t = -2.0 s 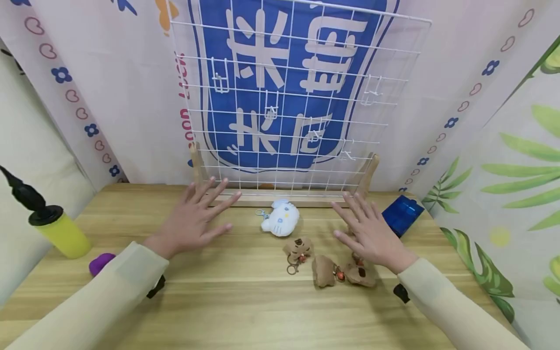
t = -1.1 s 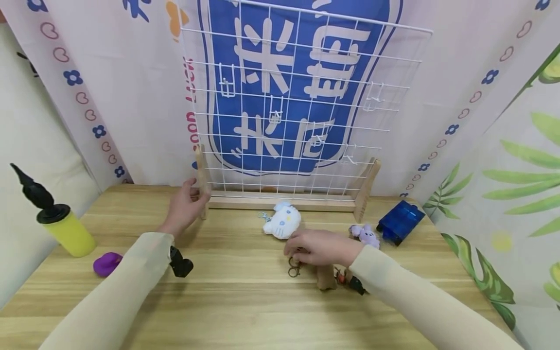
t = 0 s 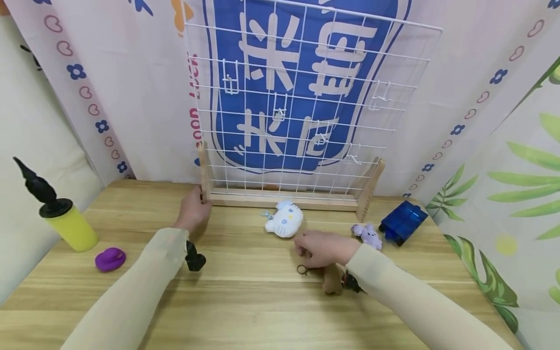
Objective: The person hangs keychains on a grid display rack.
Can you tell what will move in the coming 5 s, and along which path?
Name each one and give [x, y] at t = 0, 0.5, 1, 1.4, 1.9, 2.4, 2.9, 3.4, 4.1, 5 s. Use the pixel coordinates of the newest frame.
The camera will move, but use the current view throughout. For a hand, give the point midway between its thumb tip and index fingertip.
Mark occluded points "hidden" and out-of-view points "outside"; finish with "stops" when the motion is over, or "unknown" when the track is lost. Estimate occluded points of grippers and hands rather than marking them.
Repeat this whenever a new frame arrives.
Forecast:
brown capybara plush keychain: [313, 267] [318, 269] [318, 271] [316, 271] [322, 272] [321, 274] [304, 268] [280, 241] [246, 204] [229, 121]
right hand: [296, 259] [306, 260] [310, 270] [309, 271] [303, 266] [295, 257] [290, 244] [280, 224] [251, 178] [234, 85]

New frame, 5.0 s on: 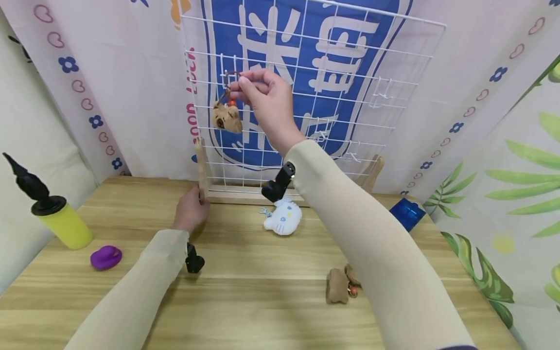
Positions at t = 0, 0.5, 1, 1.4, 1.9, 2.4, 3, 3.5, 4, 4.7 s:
white Hello Kitty plush keychain: [283, 219] [283, 219] [283, 219] [283, 219] [283, 219] [283, 219] [283, 229] [284, 236] stops
right hand: [233, 80] [228, 77] [229, 83] [231, 94] [233, 163] [259, 192] [268, 211] [269, 220] [271, 218] [275, 214]

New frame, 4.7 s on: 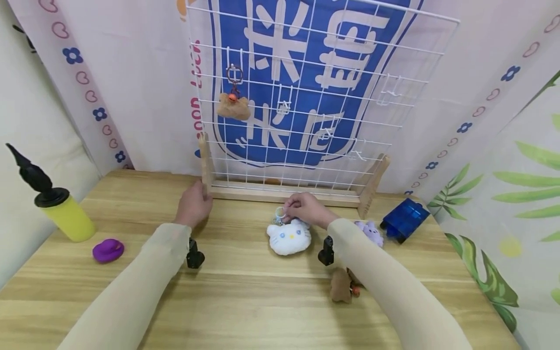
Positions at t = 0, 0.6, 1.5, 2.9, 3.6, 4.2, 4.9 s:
white Hello Kitty plush keychain: [289, 237] [284, 235] [278, 194] [276, 147] [280, 147] stops
right hand: [277, 211] [274, 201] [276, 164] [283, 110] [285, 112] [301, 110] [316, 176]

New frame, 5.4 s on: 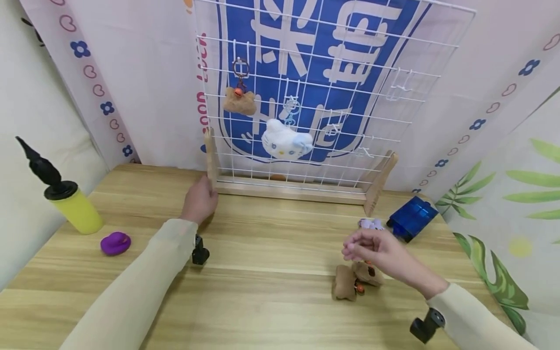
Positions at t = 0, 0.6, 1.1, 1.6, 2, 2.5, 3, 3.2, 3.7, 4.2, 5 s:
brown capybara plush keychain: [345, 282] [345, 282] [344, 283] [343, 284] [343, 285] [342, 285] [337, 288] [334, 285] [334, 268] [340, 257] [340, 200]
right hand: [340, 246] [353, 284] [348, 277] [344, 274] [345, 275] [343, 276] [342, 266] [342, 261] [341, 249] [344, 235] [344, 176]

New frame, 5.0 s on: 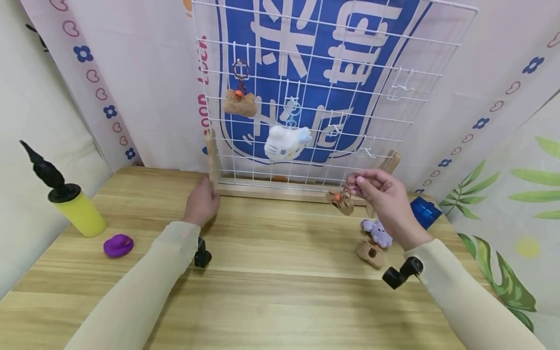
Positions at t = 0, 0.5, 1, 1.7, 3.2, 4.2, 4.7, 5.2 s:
brown capybara plush keychain: [341, 201] [336, 168] [328, 160] stops
right hand: [346, 176] [345, 142] [336, 134] [335, 139] [354, 233] [365, 244] [361, 246] [360, 246]

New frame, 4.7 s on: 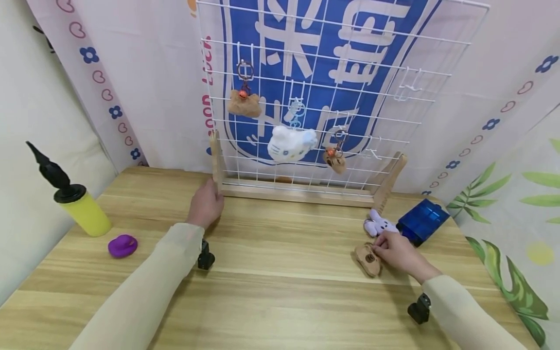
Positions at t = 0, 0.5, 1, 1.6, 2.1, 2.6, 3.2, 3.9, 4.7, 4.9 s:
brown capybara plush keychain: [367, 260] [367, 261] [363, 261] [361, 262] [359, 262] [369, 227] [374, 194] [364, 181] [358, 181] [359, 183]
right hand: [366, 248] [365, 249] [362, 246] [364, 246] [363, 241] [371, 207] [381, 169] [372, 160] [369, 164] [367, 164]

